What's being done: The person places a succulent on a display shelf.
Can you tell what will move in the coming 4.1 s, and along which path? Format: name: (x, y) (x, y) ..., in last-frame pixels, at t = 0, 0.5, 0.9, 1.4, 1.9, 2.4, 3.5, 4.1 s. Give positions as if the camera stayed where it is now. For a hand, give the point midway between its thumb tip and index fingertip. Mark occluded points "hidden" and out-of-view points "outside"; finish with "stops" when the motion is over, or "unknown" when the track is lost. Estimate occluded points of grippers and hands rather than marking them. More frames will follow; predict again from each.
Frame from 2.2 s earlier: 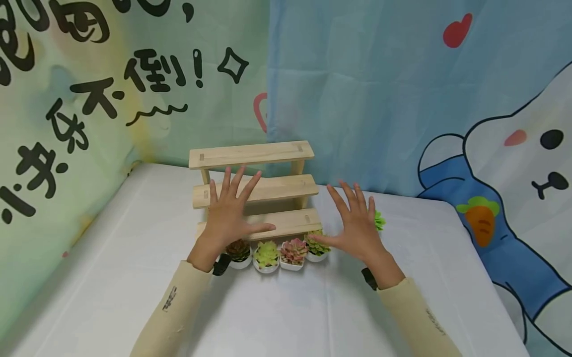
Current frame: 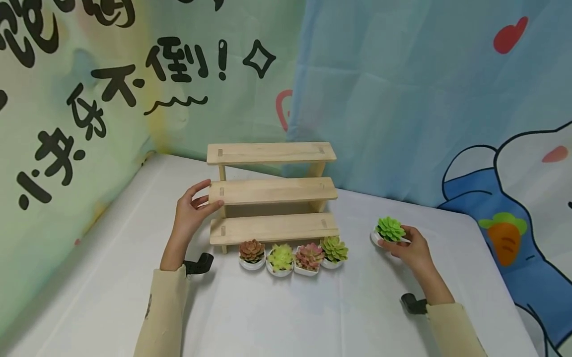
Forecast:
bright green succulent in round white pot: (388, 233) (389, 231) (387, 222) (367, 206) (342, 185) (312, 163) (263, 143) (248, 135)
right hand: (402, 230) (403, 228) (401, 220) (382, 201) (359, 181) (332, 162) (287, 140) (272, 133)

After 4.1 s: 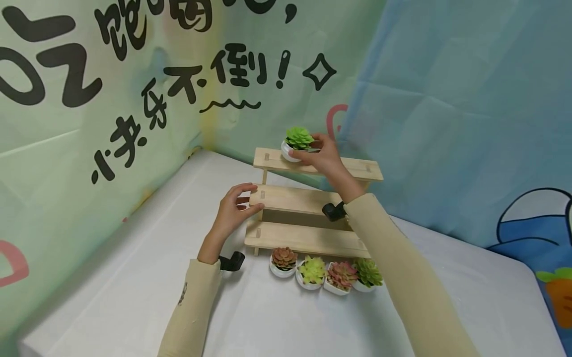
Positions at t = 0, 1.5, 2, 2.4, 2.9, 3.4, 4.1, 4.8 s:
right hand: (319, 145) (340, 158) (362, 185) (368, 204) (378, 221) (396, 241) (394, 264) (382, 273)

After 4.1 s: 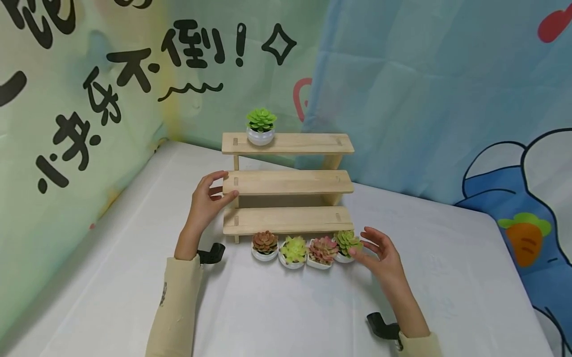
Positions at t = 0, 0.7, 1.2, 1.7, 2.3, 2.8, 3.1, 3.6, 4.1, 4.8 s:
olive green succulent in round white pot: (347, 245) (348, 246) (349, 246) (356, 243) (358, 228) (347, 209) (337, 197) (324, 184) (316, 160) (316, 137)
right hand: (371, 233) (360, 243) (359, 242) (367, 238) (367, 223) (357, 205) (348, 195) (336, 184) (328, 163) (327, 140)

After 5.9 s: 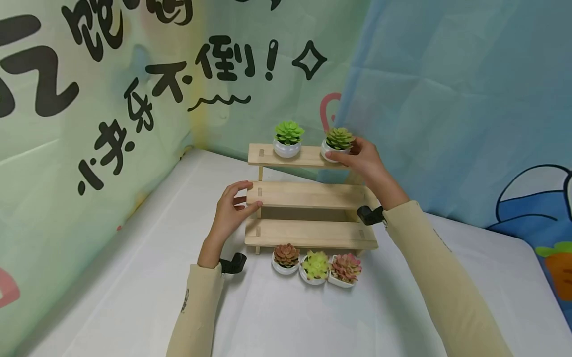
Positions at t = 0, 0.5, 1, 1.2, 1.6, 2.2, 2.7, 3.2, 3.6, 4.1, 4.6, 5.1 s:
pink succulent in square white pot: (344, 271) (344, 271) (344, 271) (344, 271) (344, 271) (344, 271) (344, 271) (344, 271) (346, 270) (349, 270) (358, 263) (360, 251)
right hand: (349, 149) (355, 149) (363, 163) (364, 172) (365, 197) (368, 228) (377, 247) (364, 267) (361, 269) (365, 268) (373, 262) (377, 248)

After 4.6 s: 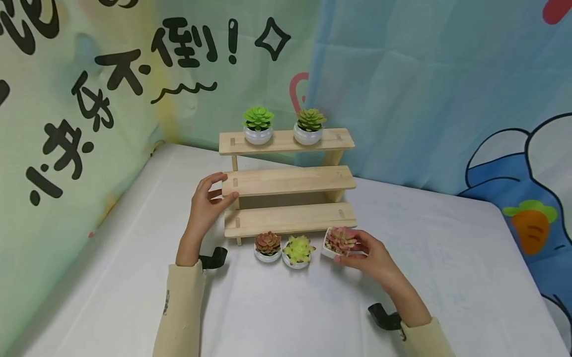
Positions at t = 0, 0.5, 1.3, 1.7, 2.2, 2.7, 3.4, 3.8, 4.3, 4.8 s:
pink succulent in square white pot: (338, 243) (339, 231) (320, 202) (306, 194) (289, 181) (278, 172) (275, 171) stops
right hand: (353, 240) (356, 227) (335, 200) (324, 192) (309, 179) (298, 169) (295, 170) (301, 171) (312, 179) (322, 199)

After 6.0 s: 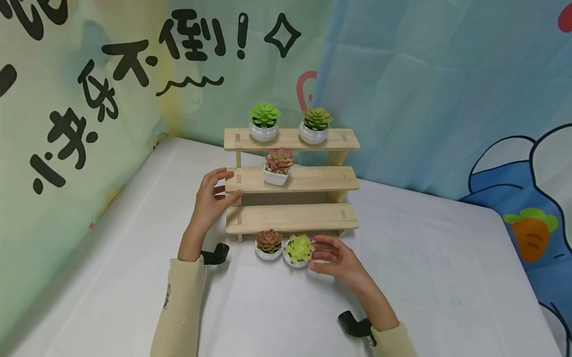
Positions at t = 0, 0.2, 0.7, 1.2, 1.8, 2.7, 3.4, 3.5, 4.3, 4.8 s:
yellow-green succulent in round white pot: (299, 250) (299, 250) (299, 251) (300, 251) (301, 252) (325, 229) (329, 196) (329, 191) (323, 169) (320, 168)
right hand: (329, 245) (326, 247) (318, 247) (318, 246) (319, 247) (340, 225) (344, 193) (344, 189) (338, 168) (336, 169)

